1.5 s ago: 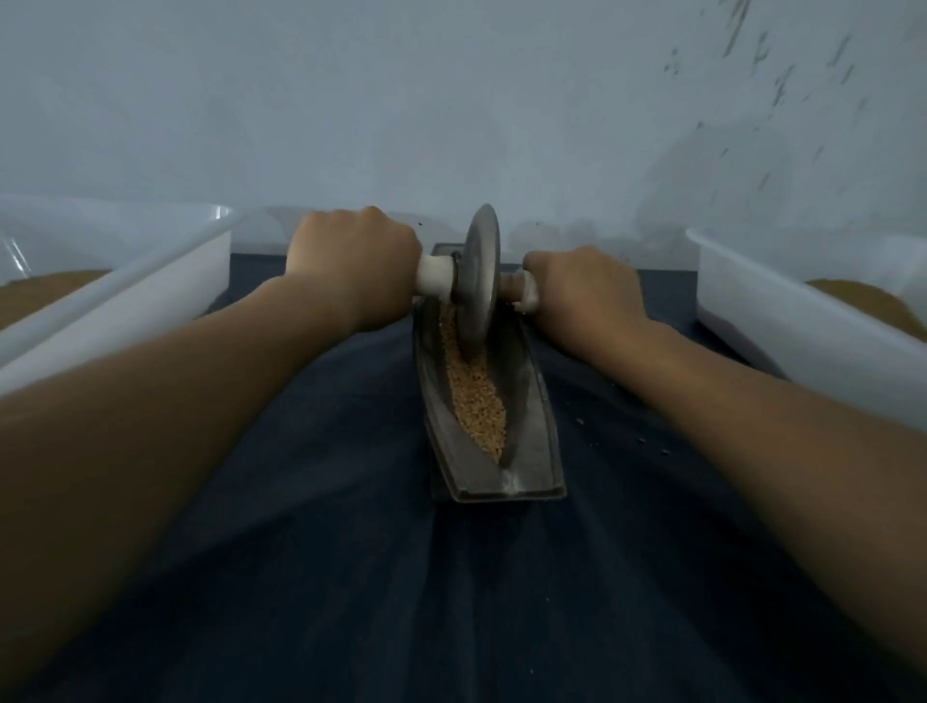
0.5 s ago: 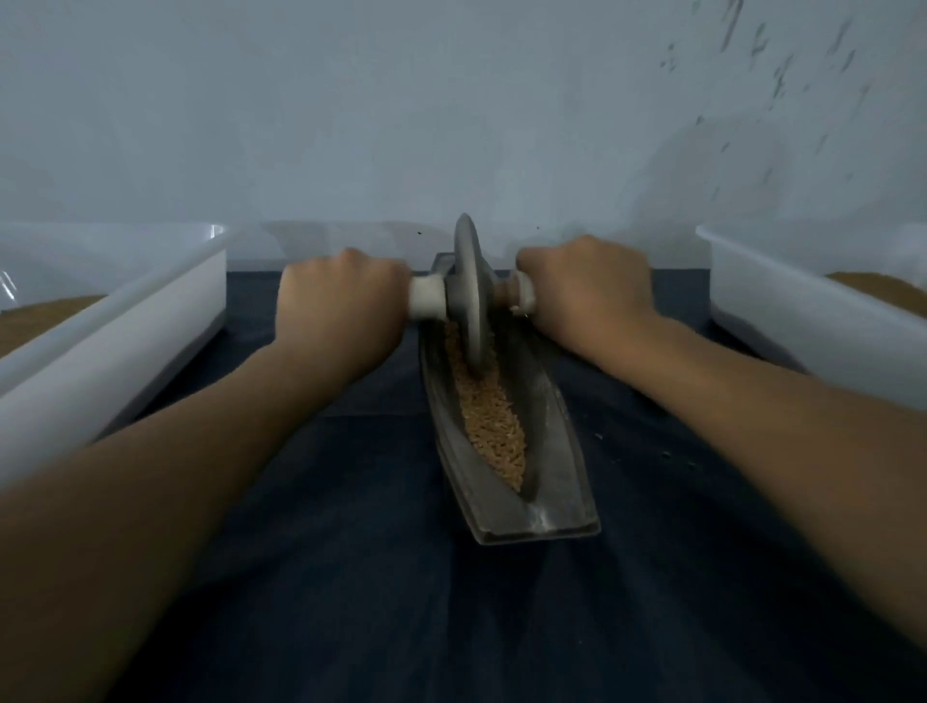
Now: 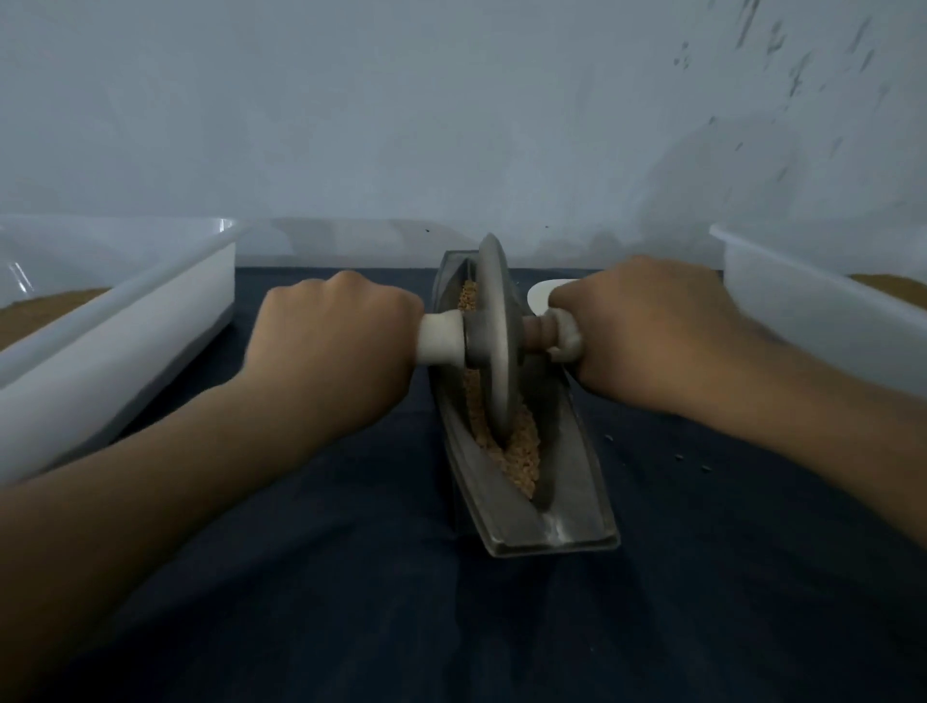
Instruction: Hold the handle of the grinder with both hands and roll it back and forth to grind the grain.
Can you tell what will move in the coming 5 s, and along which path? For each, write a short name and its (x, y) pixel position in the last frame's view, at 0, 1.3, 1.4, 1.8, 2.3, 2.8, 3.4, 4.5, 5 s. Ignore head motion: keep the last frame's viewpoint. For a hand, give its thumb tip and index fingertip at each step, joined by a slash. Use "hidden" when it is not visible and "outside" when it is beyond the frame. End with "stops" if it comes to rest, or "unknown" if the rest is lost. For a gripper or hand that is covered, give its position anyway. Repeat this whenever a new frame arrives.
metal grinding wheel with handles: (495, 336) (469, 278) (479, 281) (486, 297) (498, 313) (509, 336) (517, 342) (502, 334) (489, 341)
left hand: (372, 354)/(377, 350) (400, 289)/(396, 283) (402, 287)/(399, 279) (396, 306)/(395, 306) (383, 317)/(384, 319) (370, 342)/(380, 329) (377, 332)/(383, 324) (392, 338)/(378, 336) (371, 355)/(366, 351)
right hand: (586, 353)/(603, 340) (534, 282)/(533, 281) (534, 287)/(536, 288) (558, 311)/(566, 307) (563, 319)/(571, 312) (588, 358)/(600, 339) (597, 367)/(607, 342) (589, 346)/(597, 334) (596, 343)/(598, 331)

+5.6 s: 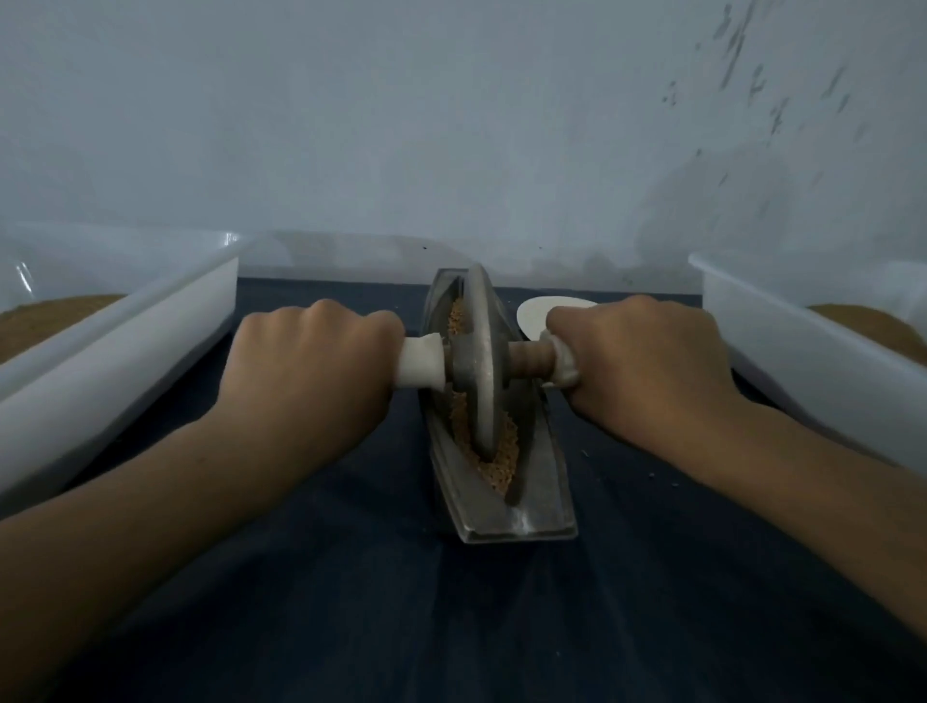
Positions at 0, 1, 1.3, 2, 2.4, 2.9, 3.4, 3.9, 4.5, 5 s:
metal grinding wheel with handles: (482, 359) (472, 314) (480, 325) (458, 296) (488, 348) (499, 353) (490, 340) (464, 329) (481, 338) (473, 313)
left hand: (348, 381)/(352, 363) (393, 313)/(381, 311) (378, 324)/(376, 327) (386, 304)/(382, 303) (366, 361)/(373, 354) (370, 354)/(367, 349) (381, 328)/(388, 327) (385, 337)/(385, 338) (391, 340)/(391, 332) (401, 315)/(398, 307)
right hand: (585, 379)/(590, 365) (539, 320)/(544, 317) (548, 337)/(557, 334) (528, 305)/(528, 300) (576, 367)/(584, 364) (575, 374)/(588, 373) (561, 354)/(571, 356) (544, 337)/(539, 336) (554, 351)/(559, 347) (535, 331)/(535, 325)

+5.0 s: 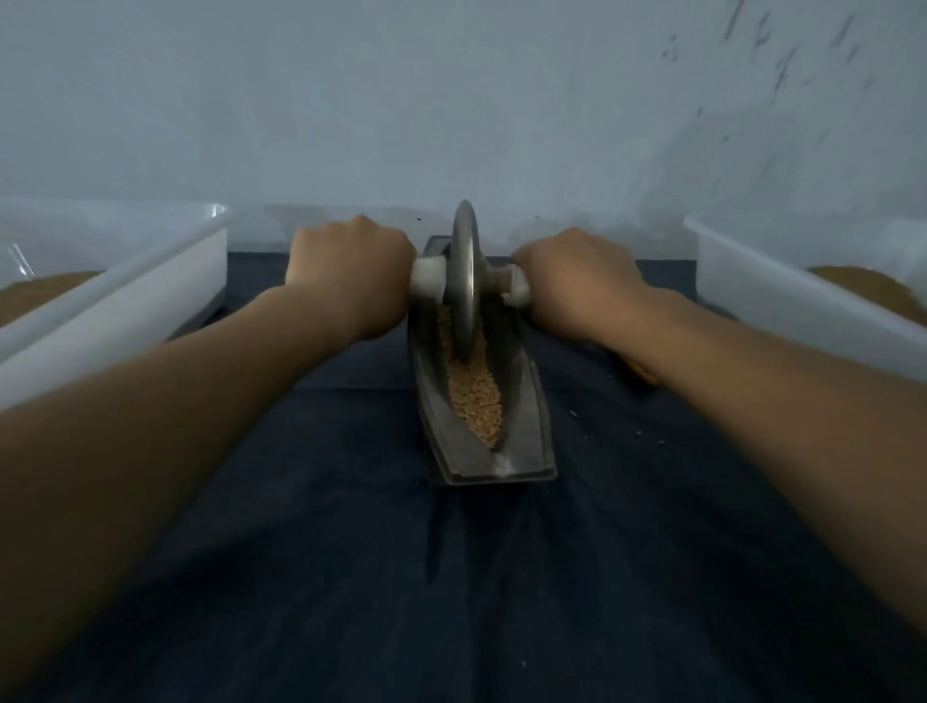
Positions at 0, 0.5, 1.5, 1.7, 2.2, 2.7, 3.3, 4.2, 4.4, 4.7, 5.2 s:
metal grinding wheel with handles: (465, 280) (460, 266) (475, 288) (466, 282) (468, 270) (461, 268) (473, 271) (484, 325) (472, 290) (473, 316) (470, 283)
left hand: (392, 283)/(389, 276) (388, 271)/(388, 265) (384, 285)/(384, 280) (388, 286)/(388, 281) (389, 273)/(385, 268) (394, 276)/(386, 266) (387, 258)/(390, 261) (362, 345)/(356, 334) (374, 300)/(368, 302) (373, 329)/(369, 324) (385, 280)/(379, 274)
right hand: (527, 297)/(527, 290) (514, 271)/(514, 264) (532, 294)/(534, 288) (524, 290)/(524, 281) (523, 277)/(519, 272) (521, 272)/(518, 271) (520, 286)/(523, 285) (585, 341)/(590, 325) (547, 310)/(553, 302) (566, 328)/(572, 317) (538, 293)/(534, 287)

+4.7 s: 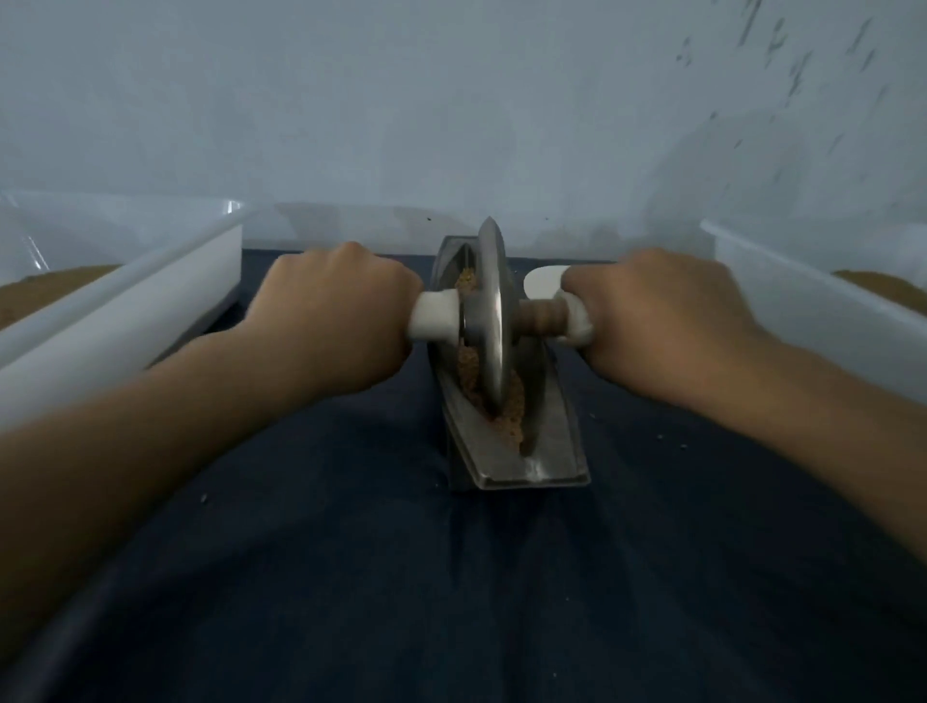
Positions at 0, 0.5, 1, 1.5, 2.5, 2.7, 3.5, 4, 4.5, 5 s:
metal grinding wheel with handles: (492, 315) (488, 282) (484, 274) (482, 266) (485, 298) (493, 275) (485, 323) (478, 315) (495, 288) (484, 276)
left hand: (390, 326)/(387, 321) (402, 277)/(396, 271) (405, 276)/(401, 270) (405, 264)/(401, 262) (384, 309)/(386, 308) (409, 257)/(411, 256) (367, 341)/(371, 327) (374, 342)/(372, 329) (399, 268)/(406, 266) (403, 266)/(405, 267)
right hand: (586, 328)/(593, 317) (555, 293)/(551, 287) (552, 287)/(554, 284) (547, 281)/(550, 278) (569, 311)/(570, 300) (547, 286)/(552, 288) (596, 328)/(596, 314) (588, 322)/(582, 305) (560, 301)/(563, 298) (545, 287)/(547, 285)

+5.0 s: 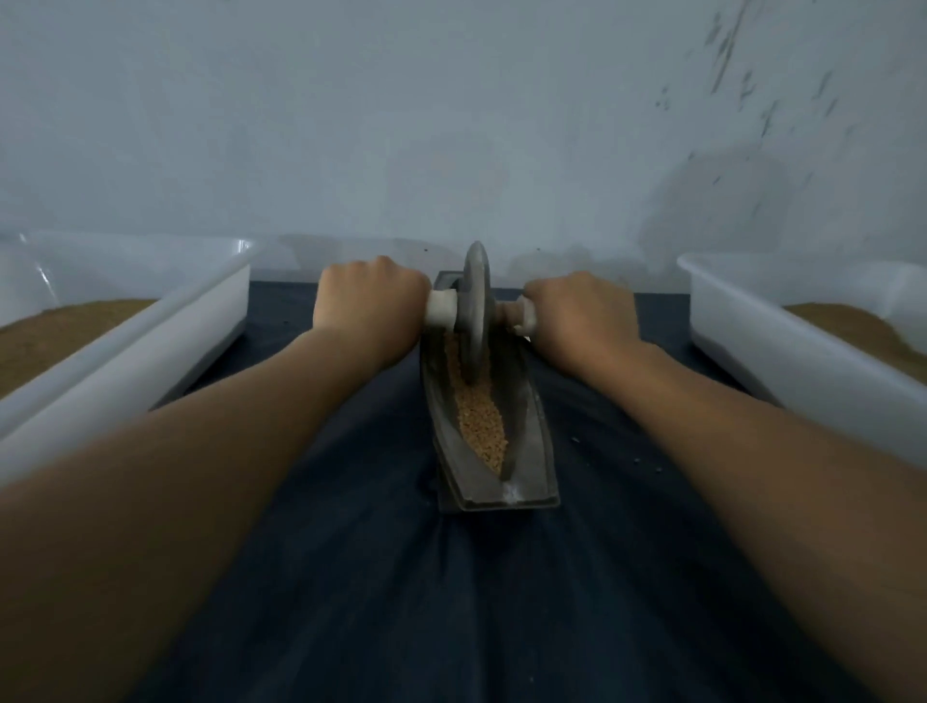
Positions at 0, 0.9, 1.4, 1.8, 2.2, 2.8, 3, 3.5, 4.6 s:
metal grinding wheel with handles: (475, 312) (482, 352) (482, 360) (483, 327) (476, 310) (465, 308) (468, 329) (462, 303) (485, 305)
left hand: (399, 303)/(401, 304) (372, 362)/(378, 354) (374, 369)/(379, 357) (403, 315)/(406, 312) (401, 306)/(401, 304) (405, 313)/(401, 309) (405, 342)/(405, 336) (408, 313)/(395, 309) (408, 294)/(406, 287)
right hand: (532, 322)/(534, 320) (573, 368)/(575, 355) (580, 382)/(580, 363) (542, 344)/(549, 340) (528, 317)/(535, 314) (527, 312)/(527, 307) (545, 336)/(543, 330) (529, 305)/(524, 298) (517, 325)/(532, 322)

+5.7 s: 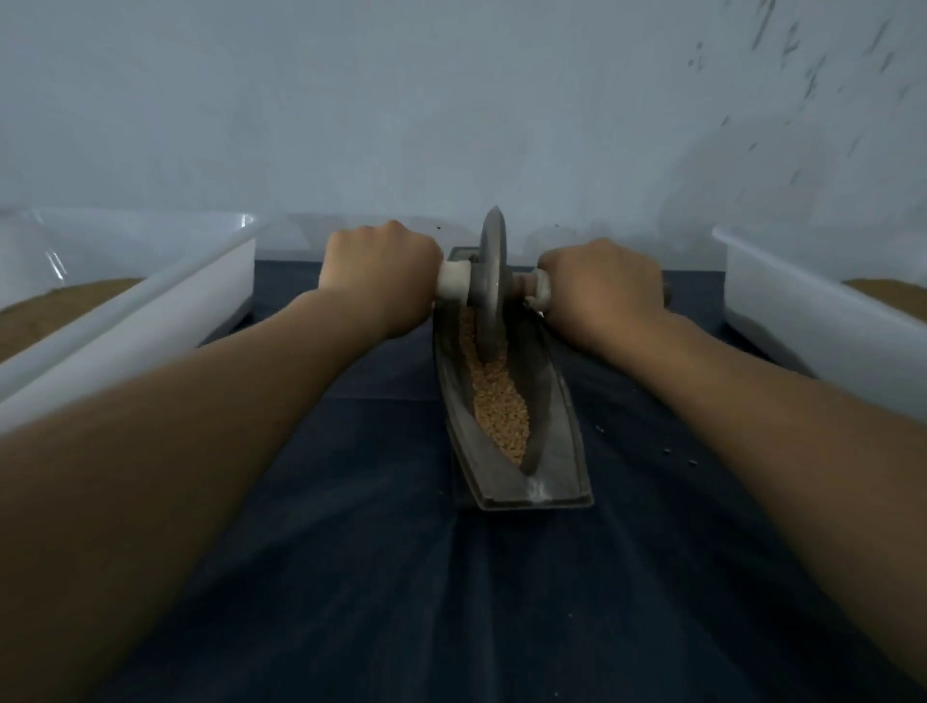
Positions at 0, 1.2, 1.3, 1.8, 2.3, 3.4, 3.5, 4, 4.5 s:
metal grinding wheel with handles: (492, 283) (494, 282) (491, 307) (479, 284) (490, 283) stops
left hand: (412, 279)/(412, 276) (410, 275)/(412, 273) (407, 309)/(408, 308) (408, 282)/(406, 283) (411, 282)/(409, 277) (409, 296)/(409, 289) (413, 292)/(414, 282) stops
right hand: (543, 300)/(550, 296) (542, 290)/(545, 284) (562, 314)/(563, 306) (541, 278)/(539, 270) (546, 291)/(548, 282) (556, 302)/(558, 296) stops

